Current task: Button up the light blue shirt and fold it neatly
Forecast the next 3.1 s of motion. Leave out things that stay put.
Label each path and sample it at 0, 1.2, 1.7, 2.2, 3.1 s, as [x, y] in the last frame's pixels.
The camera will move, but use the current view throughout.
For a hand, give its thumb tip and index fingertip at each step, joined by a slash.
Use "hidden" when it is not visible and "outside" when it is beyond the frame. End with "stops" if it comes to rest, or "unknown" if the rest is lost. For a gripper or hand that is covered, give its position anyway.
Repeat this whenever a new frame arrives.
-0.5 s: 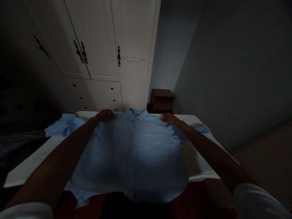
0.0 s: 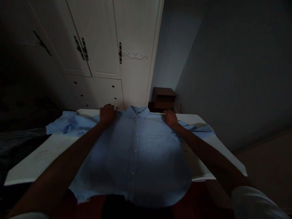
light blue button-up shirt: [135, 148] [135, 155] [135, 155] [135, 155] [129, 141]
left hand: [116, 110]/[114, 107] [114, 142]/[114, 133] [105, 151]/[107, 138] [129, 137]/[122, 132] [155, 132]/[151, 124]
right hand: [163, 115]/[163, 112] [155, 155]/[154, 140] [161, 167]/[155, 151] [162, 167]/[157, 150] [206, 129]/[202, 129]

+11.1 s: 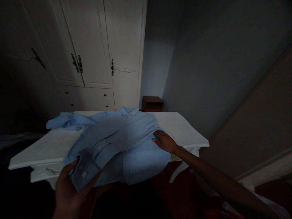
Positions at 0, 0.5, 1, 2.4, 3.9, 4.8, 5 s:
right hand: [153, 140]/[152, 134] [160, 131]/[156, 127] [164, 130]/[163, 129] [163, 132]/[161, 133] [162, 129]/[158, 124] [156, 145]/[155, 134] [156, 139]/[155, 133]

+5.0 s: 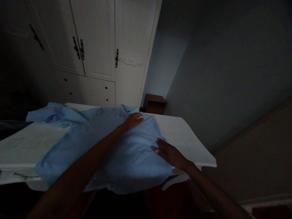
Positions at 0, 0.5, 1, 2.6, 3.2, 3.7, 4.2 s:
left hand: [143, 118]/[143, 116] [86, 178]/[77, 169] [89, 186]/[85, 176] [162, 147]/[162, 143] [163, 149]/[163, 147] [158, 157]/[148, 142] [151, 172]/[145, 159]
right hand: [155, 151]/[154, 142] [150, 144]/[153, 135] [152, 143]/[157, 135] [149, 121]/[147, 119] [151, 121]/[147, 118] [138, 123]/[142, 118] [137, 124]/[141, 118]

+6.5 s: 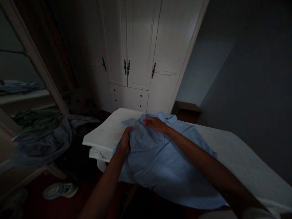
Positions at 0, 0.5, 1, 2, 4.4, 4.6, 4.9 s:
light blue button-up shirt: [162, 152] [162, 153] [163, 154] [167, 151] [168, 152] [165, 150] [163, 154]
left hand: [132, 127]/[135, 126] [120, 126]/[134, 123] [125, 124]/[136, 123] [131, 128]/[133, 127] [134, 129]/[135, 129] [132, 131]/[131, 128] [128, 133]/[132, 124]

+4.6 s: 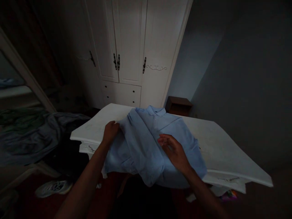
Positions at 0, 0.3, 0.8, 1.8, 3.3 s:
light blue button-up shirt: [153, 141] [151, 144] [147, 142] [148, 141] [145, 142]
left hand: [120, 125]/[119, 122] [118, 128]/[121, 119] [116, 123]/[119, 122] [113, 126]/[119, 120] [111, 121]/[116, 122]
right hand: [161, 143]/[159, 137] [144, 114]/[137, 109] [136, 111]/[132, 111] [136, 108]/[134, 108] [134, 109]/[136, 109]

